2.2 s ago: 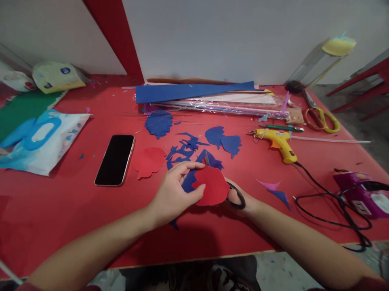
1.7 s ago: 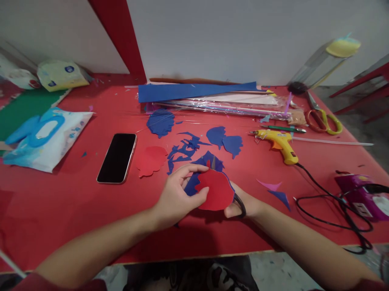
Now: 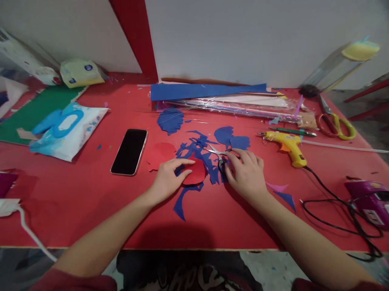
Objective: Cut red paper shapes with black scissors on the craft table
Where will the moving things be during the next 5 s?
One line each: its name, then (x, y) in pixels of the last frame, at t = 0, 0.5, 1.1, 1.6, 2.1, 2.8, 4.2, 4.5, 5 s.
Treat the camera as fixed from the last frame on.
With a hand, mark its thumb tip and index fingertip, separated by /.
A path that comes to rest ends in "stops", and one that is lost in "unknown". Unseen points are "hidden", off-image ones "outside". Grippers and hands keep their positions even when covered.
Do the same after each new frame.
red paper shape stacked on blue paper: (193, 172) (195, 174) (201, 179) (201, 178) (201, 177) (201, 175) (197, 181) (192, 176) (190, 173)
left hand: (189, 169)/(194, 164) (191, 172)/(196, 168) (197, 177)/(200, 174) (197, 179)/(197, 176) (199, 173)/(198, 173) (200, 173)/(197, 172) (197, 172)/(194, 172) (193, 167)/(187, 167) (190, 163)/(187, 163)
right hand: (228, 164)/(225, 155) (215, 172)/(212, 168) (212, 176)/(210, 174) (211, 176)/(209, 174) (212, 176)/(211, 172) (209, 179)/(210, 176) (227, 163)/(222, 159) (228, 165)/(224, 156) (232, 169)/(230, 165)

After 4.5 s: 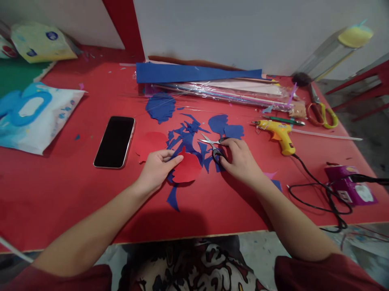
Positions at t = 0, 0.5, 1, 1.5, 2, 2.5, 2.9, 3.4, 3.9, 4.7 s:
red paper shape stacked on blue paper: (186, 167) (183, 164) (183, 164) (184, 165) (184, 167) (184, 168) (188, 175) (190, 180) (189, 179) (187, 176)
black-handled scissors: (216, 146) (218, 151) (218, 149) (219, 147) (226, 164) (220, 168) (215, 172) (210, 171) stops
left hand: (186, 158)/(180, 158) (183, 153)/(180, 153) (183, 154)/(180, 154) (185, 154)/(180, 154) (186, 156)/(182, 155) (186, 157)/(181, 155) (190, 162)/(179, 158) (193, 164)/(181, 168) (191, 162)/(175, 167) (189, 159)/(173, 165)
right hand: (221, 155)/(218, 146) (226, 159)/(224, 154) (226, 154)/(222, 152) (228, 154)/(224, 153) (232, 174)/(229, 170) (231, 177)/(224, 175) (224, 178)/(216, 178) (219, 179)/(208, 178) (216, 179)/(204, 179) (217, 181)/(202, 179)

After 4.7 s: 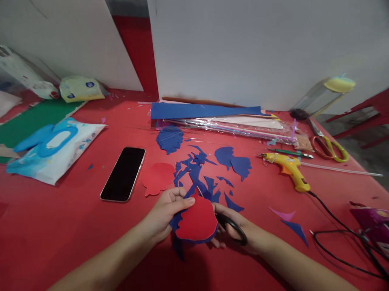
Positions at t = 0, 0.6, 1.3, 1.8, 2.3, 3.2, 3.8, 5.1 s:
red paper shape stacked on blue paper: (198, 219) (209, 194) (217, 181) (221, 190) (217, 195) (212, 187) stops
black-handled scissors: (221, 218) (232, 193) (242, 184) (245, 190) (245, 190) (239, 191) (243, 191) (238, 192)
left hand: (200, 200)/(182, 203) (212, 176)/(193, 179) (225, 163)/(202, 166) (229, 168)/(206, 172) (228, 174)/(202, 172) (220, 168)/(196, 168) (220, 172)/(198, 170) (218, 170)/(199, 170)
right hand: (231, 230)/(212, 220) (238, 199)/(215, 201) (254, 191)/(223, 188) (254, 196)/(224, 192) (263, 199)/(230, 198) (259, 204)/(220, 191) (256, 198)/(223, 191) (250, 202)/(226, 194)

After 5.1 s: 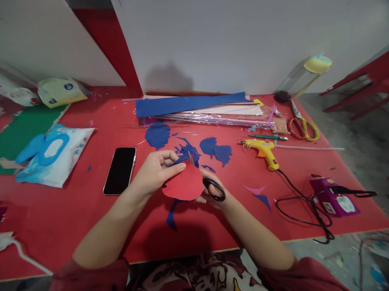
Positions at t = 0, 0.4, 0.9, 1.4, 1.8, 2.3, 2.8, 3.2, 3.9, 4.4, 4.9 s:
red paper shape stacked on blue paper: (184, 182) (187, 181) (190, 181) (192, 179) (191, 175) (191, 176) (187, 172) (174, 155) (189, 166) (188, 167) (176, 167)
black-handled scissors: (205, 181) (208, 181) (211, 179) (212, 180) (212, 179) (211, 178) (207, 178) (196, 171) (213, 163) (214, 165) (197, 179)
left hand: (189, 167)/(176, 167) (192, 166)/(178, 166) (194, 166)/(181, 168) (196, 164)/(183, 167) (194, 162)/(180, 165) (192, 162)/(183, 158) (187, 157)/(176, 148) (170, 143)/(159, 134) (187, 156)/(182, 146) (188, 157)/(180, 159) (180, 155)/(168, 155)
right hand: (211, 189)/(199, 183) (211, 187)/(197, 182) (213, 184)/(195, 182) (211, 183)/(191, 178) (214, 185)/(193, 182) (212, 183)/(194, 180) (209, 184)/(197, 180) (200, 179)/(198, 179) (200, 170)/(210, 168) (199, 172)/(211, 170) (198, 188)/(198, 184)

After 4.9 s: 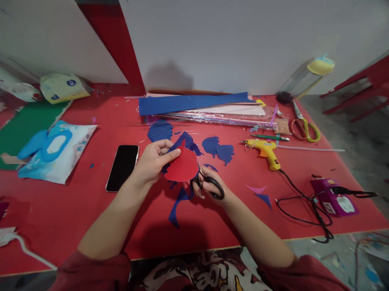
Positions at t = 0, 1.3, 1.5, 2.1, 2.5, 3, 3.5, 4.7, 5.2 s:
red paper shape stacked on blue paper: (182, 164) (191, 177) (192, 176) (199, 173) stops
black-handled scissors: (202, 177) (210, 180) (211, 180) (216, 181) (216, 183) (214, 185) (214, 187) (210, 190) (211, 191)
left hand: (186, 152)/(173, 152) (196, 163)/(186, 163) (197, 163)/(186, 162) (202, 159)/(190, 163) (201, 160)/(191, 163) (200, 160)/(190, 164) stops
right hand: (203, 185)/(202, 182) (198, 186)/(200, 180) (200, 184)/(197, 181) (206, 178)/(196, 171) (207, 176)/(193, 166) (209, 172)/(193, 168) (206, 177)/(193, 164) stops

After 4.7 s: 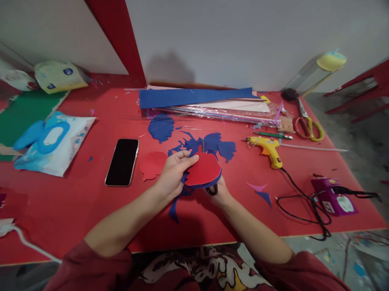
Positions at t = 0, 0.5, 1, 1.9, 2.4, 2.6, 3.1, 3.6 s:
red paper shape stacked on blue paper: (202, 170) (203, 170) (202, 170) (202, 169) (201, 169) (200, 169) (193, 170) (190, 171)
black-handled scissors: (211, 187) (213, 187) (213, 187) (211, 187) (210, 186) (211, 185) (212, 175) (210, 171)
left hand: (205, 157)/(191, 160) (205, 157)/(191, 161) (204, 158)/(196, 161) (202, 158)/(197, 159) (201, 157)/(195, 158) (202, 157)/(194, 158) (200, 157)/(190, 157) (195, 159)/(187, 153)
right hand: (205, 176)/(195, 157) (206, 175)/(196, 158) (206, 177)/(197, 160) (206, 175)/(197, 167) (204, 175)/(197, 167) (204, 173)/(198, 167) (204, 172)/(203, 170) (204, 174)/(202, 172)

